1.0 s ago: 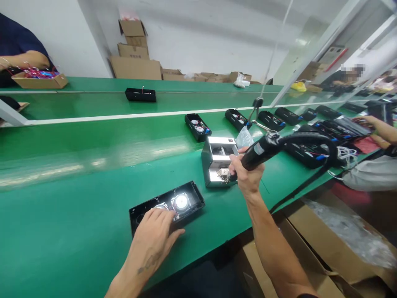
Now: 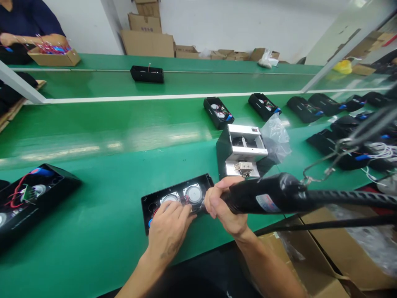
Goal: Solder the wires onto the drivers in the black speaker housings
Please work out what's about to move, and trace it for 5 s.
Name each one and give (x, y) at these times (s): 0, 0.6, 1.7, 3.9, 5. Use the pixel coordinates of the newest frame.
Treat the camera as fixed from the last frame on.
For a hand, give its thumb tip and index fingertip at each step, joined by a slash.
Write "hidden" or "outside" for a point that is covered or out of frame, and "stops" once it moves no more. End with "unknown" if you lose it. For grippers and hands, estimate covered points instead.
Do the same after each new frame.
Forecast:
black electric screwdriver: (257, 196) hidden (289, 187) (259, 160) (259, 160)
black speaker housing: (179, 202) (179, 204) (177, 204) (154, 121) (154, 121)
black speaker housing: (32, 203) (32, 203) (32, 203) outside (152, 230)
left hand: (194, 211)/(191, 210) (192, 213)/(190, 212) (164, 225)/(159, 202) (116, 227)/(117, 207) (158, 216)/(158, 217)

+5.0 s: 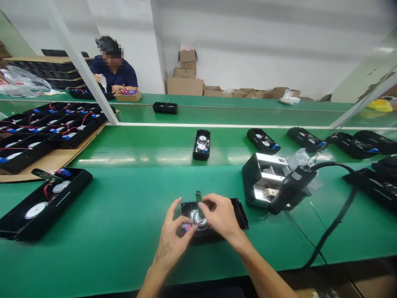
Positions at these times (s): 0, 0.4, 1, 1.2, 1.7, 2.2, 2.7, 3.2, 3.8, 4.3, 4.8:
black electric screwdriver: (290, 189) (290, 189) (290, 189) (290, 189) (290, 189) (290, 189) (290, 189) (290, 189) (290, 189) (290, 184) (382, 192)
black speaker housing: (212, 219) (212, 217) (216, 219) (216, 219) (215, 213) (211, 207) (211, 208) (212, 207) (214, 208) (217, 216) (221, 215)
left hand: (193, 224)/(192, 225) (194, 218)/(195, 213) (200, 237)/(201, 228) (198, 235)/(201, 231) (204, 231)/(203, 227) (203, 216)/(194, 211) (204, 216)/(193, 211) (204, 218)/(197, 208) (205, 220)/(195, 212) (197, 232)/(200, 232) (199, 228)/(201, 229)
right hand: (200, 203)/(201, 206) (214, 214)/(214, 217) (216, 231)/(211, 238) (216, 234)/(214, 240) (211, 232)/(203, 226) (206, 215)/(203, 208) (206, 216)/(206, 209) (204, 218)/(204, 209) (205, 220)/(205, 212) (280, 188)/(288, 185) (315, 182)/(332, 180)

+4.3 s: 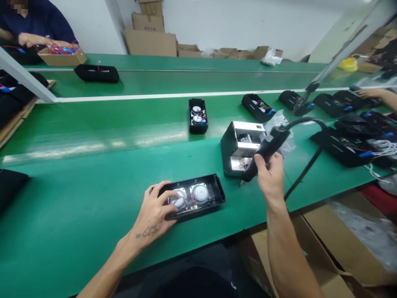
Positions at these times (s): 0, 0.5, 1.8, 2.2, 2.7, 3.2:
black electric screwdriver: (265, 153) (345, 154) (316, 160) (276, 179) (299, 176) (323, 171)
left hand: (175, 214)/(178, 213) (177, 209)/(178, 210) (181, 208)/(183, 209) stops
right hand: (256, 158)/(264, 153) (291, 147)/(307, 142) (264, 163)/(278, 147) (230, 183)/(242, 167) unknown

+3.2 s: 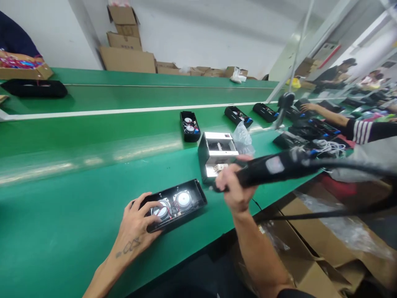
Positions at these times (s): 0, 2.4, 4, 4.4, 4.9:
black electric screwdriver: (264, 171) hidden hidden hidden (222, 163)
black speaker housing: (174, 204) (167, 205) (138, 134) stops
black speaker housing: outside outside outside outside (104, 197)
black speaker housing: hidden hidden outside outside (131, 222)
left hand: (159, 222)/(160, 224) (167, 218)/(173, 205) outside outside (24, 288)/(30, 275)

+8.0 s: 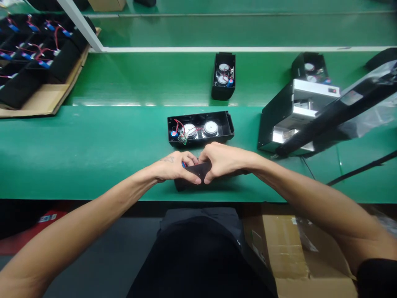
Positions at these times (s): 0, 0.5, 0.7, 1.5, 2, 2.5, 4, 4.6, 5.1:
black electric screwdriver: (332, 114) (332, 114) (332, 114) (332, 114) (332, 114) (332, 114) outside outside (368, 142)
black speaker housing: (210, 171) (211, 171) (211, 172) (211, 172) (212, 173) (212, 174) (225, 162) stops
left hand: (202, 182)/(194, 177) (200, 182)/(193, 176) (201, 182)/(193, 177) (201, 182)/(193, 176) (203, 183)/(193, 178) (203, 184)/(193, 178) (210, 172)/(211, 173) stops
right hand: (205, 183)/(209, 173) (206, 182)/(211, 172) (207, 182)/(211, 172) (208, 183)/(209, 175) (208, 184)/(210, 174) (208, 186)/(209, 177) (339, 103)/(352, 97) (282, 143)/(296, 127) (269, 151)/(291, 134)

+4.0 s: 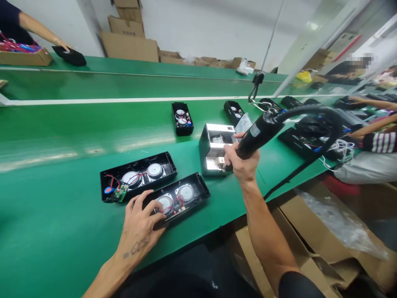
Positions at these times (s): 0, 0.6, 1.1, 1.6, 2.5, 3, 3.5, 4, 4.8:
black electric screwdriver: (254, 139) (234, 177) (225, 182) (317, 152) (256, 155) (277, 141) (276, 158) (237, 182) (234, 184)
right hand: (225, 145)/(232, 139) (196, 185)/(203, 169) (193, 192)/(202, 175) (236, 144)/(248, 128) (225, 159)/(235, 148) (241, 140)/(255, 137) (232, 161)/(246, 150) (201, 189)/(213, 176) (199, 191)/(211, 179)

